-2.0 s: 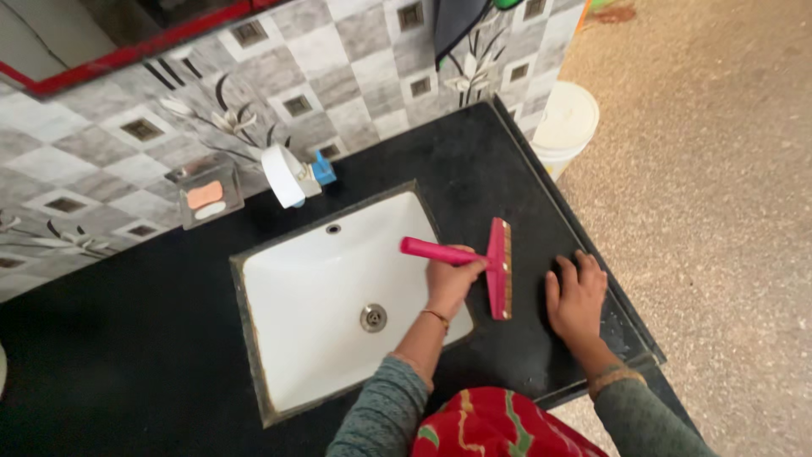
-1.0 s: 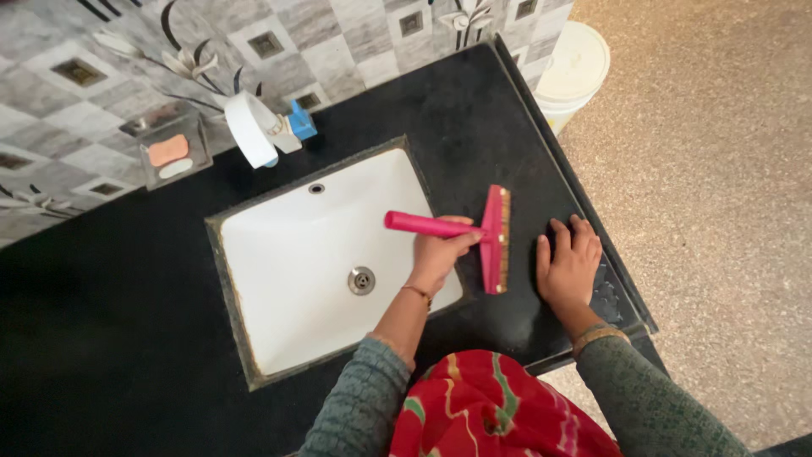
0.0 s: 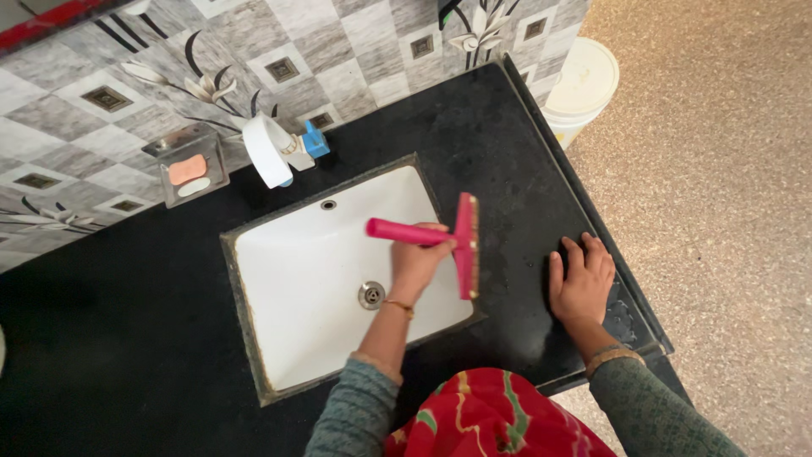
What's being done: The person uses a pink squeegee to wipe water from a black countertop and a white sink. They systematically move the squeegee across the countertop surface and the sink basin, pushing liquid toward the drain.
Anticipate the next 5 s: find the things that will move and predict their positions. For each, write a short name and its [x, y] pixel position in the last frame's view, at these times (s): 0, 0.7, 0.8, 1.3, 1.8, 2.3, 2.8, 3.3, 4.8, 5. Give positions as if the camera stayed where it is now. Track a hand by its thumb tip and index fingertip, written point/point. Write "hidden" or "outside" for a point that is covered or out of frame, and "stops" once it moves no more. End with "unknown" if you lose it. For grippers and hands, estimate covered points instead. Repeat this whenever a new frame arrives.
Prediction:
pink squeegee: [440, 239] [495, 231] [475, 232] [445, 209] [459, 225] [477, 214] [439, 220] [486, 189] [459, 116] [444, 116]
left hand: [455, 243]/[445, 233] [510, 236]/[499, 224] [489, 236]/[480, 225] [461, 211]/[451, 201] [470, 231]/[461, 217] [488, 217]/[481, 204] [448, 222]/[441, 212] [497, 190]/[489, 179] [465, 113]/[453, 108] [449, 112]/[438, 108]

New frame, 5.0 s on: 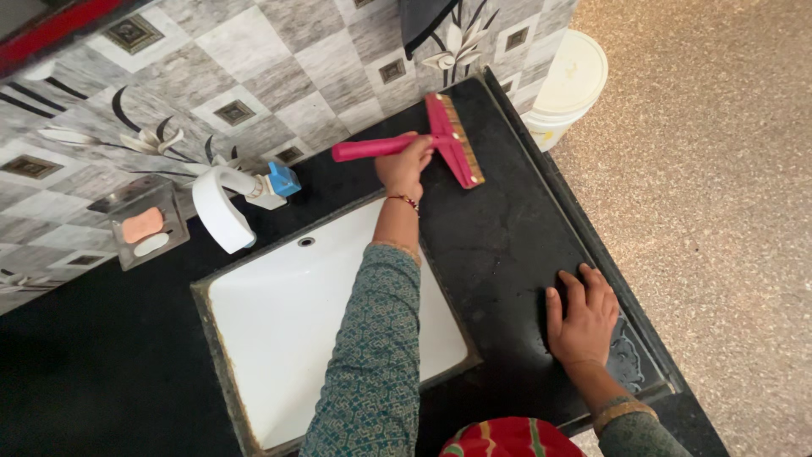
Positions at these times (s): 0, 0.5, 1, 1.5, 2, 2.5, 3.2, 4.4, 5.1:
pink squeegee: [422, 142] [390, 164] [354, 189] [334, 206] [345, 216] [305, 266] [395, 293] [458, 306] [438, 323]
left hand: [427, 138]/[416, 134] [395, 156]/[384, 155] [358, 183]/[346, 185] [335, 201]/[326, 204] [341, 214]/[344, 220] [305, 266]/[298, 267] [397, 289]/[386, 288] [473, 338]/[445, 308] [428, 349]/[411, 332]
right hand: [550, 291]/[564, 273] [552, 291]/[564, 273] [555, 290]/[567, 272] [554, 289]/[570, 270] [554, 288]/[569, 270] [556, 284]/[573, 268] [558, 279]/[575, 264] [455, 327]/[455, 298] [435, 356]/[424, 345]

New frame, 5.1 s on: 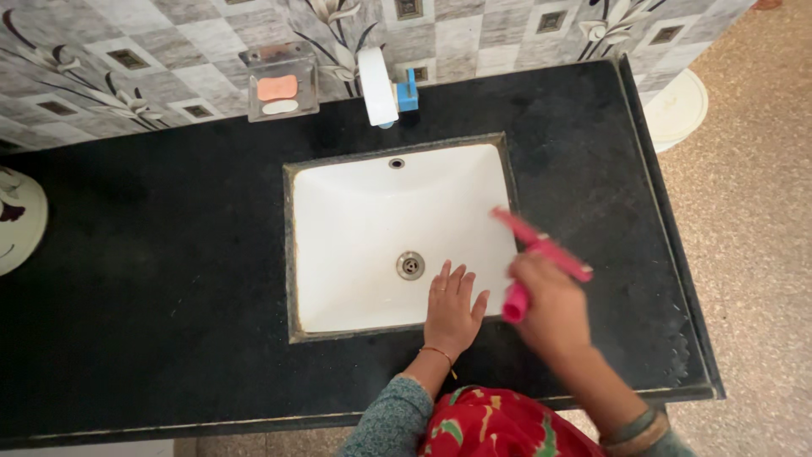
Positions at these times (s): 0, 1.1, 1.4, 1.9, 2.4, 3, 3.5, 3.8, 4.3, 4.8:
pink squeegee: [533, 259] [527, 230] [522, 213] [585, 114] [546, 108] [453, 148] [486, 124] [495, 115] [478, 148] [542, 115]
right hand: [516, 288]/[512, 274] [522, 263]/[514, 249] [521, 238]/[515, 217] [570, 149]/[575, 123] [521, 145]/[529, 119] [447, 197]/[445, 177] [481, 172]/[478, 152] [486, 141]/[486, 125] [475, 187]/[474, 170] [537, 151]/[537, 136]

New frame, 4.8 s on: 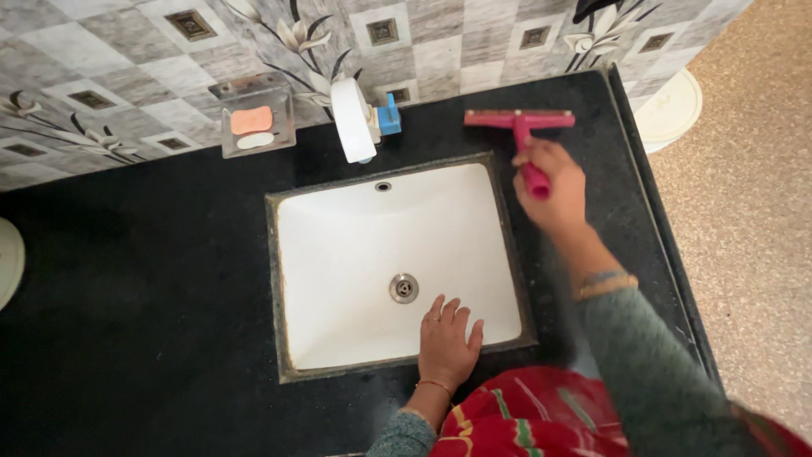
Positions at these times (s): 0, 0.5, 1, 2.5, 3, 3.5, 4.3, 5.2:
pink squeegee: [524, 140] [527, 153] [567, 156] [504, 291] [604, 222] [500, 313] [590, 290] [628, 293]
right hand: [522, 176]/[520, 162] [520, 194]/[520, 178] [555, 185]/[560, 169] [487, 316]/[492, 300] [577, 243]/[584, 228] [471, 332]/[478, 321] [560, 300]/[574, 299] [591, 301]/[609, 295]

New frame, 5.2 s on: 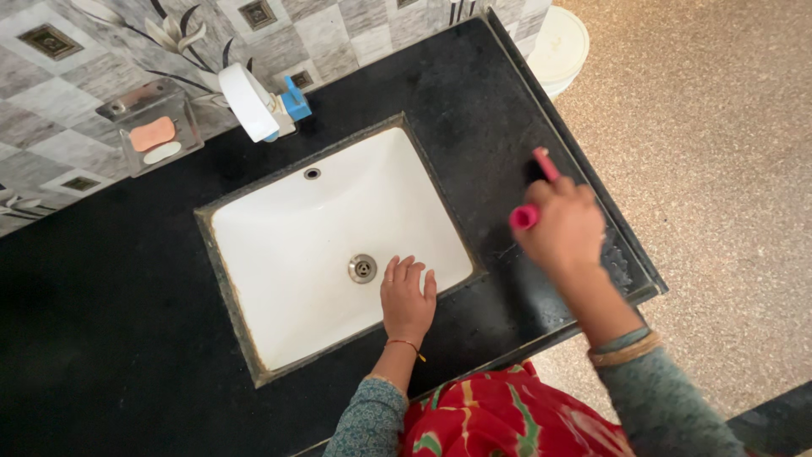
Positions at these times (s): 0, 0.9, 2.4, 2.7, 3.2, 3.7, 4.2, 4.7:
pink squeegee: [549, 197] [577, 208] [573, 221] [620, 230] [608, 231] [587, 232] [576, 245] [576, 208]
right hand: [521, 215]/[535, 204] [555, 222]/[563, 212] [550, 238]/[555, 231] [600, 243]/[604, 238] [582, 244]/[586, 239] [562, 253]/[567, 248] [547, 256]/[552, 252] [560, 217]/[566, 210]

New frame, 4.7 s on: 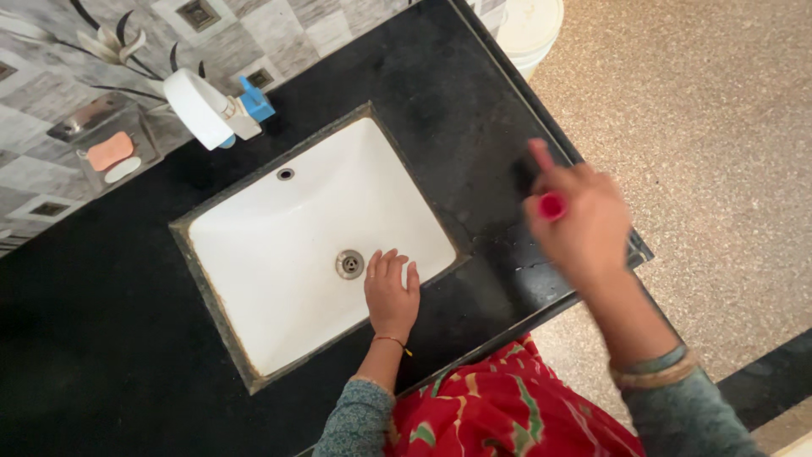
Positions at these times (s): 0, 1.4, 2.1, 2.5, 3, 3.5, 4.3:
pink squeegee: [552, 190] [522, 234] [436, 210] [482, 257] [452, 239] [424, 277] [394, 285]
left hand: [413, 267]/[406, 262] [540, 244]/[533, 226] [452, 219]/[446, 205] [498, 266]/[492, 257] [469, 250]/[459, 236] [440, 292]/[423, 276] [409, 297]/[398, 282]
right hand: [536, 201]/[542, 193] [598, 150]/[594, 134] [564, 197]/[561, 186] [577, 185]/[567, 181] [553, 177]/[547, 172] [541, 173]/[534, 175] [543, 177]/[532, 181]

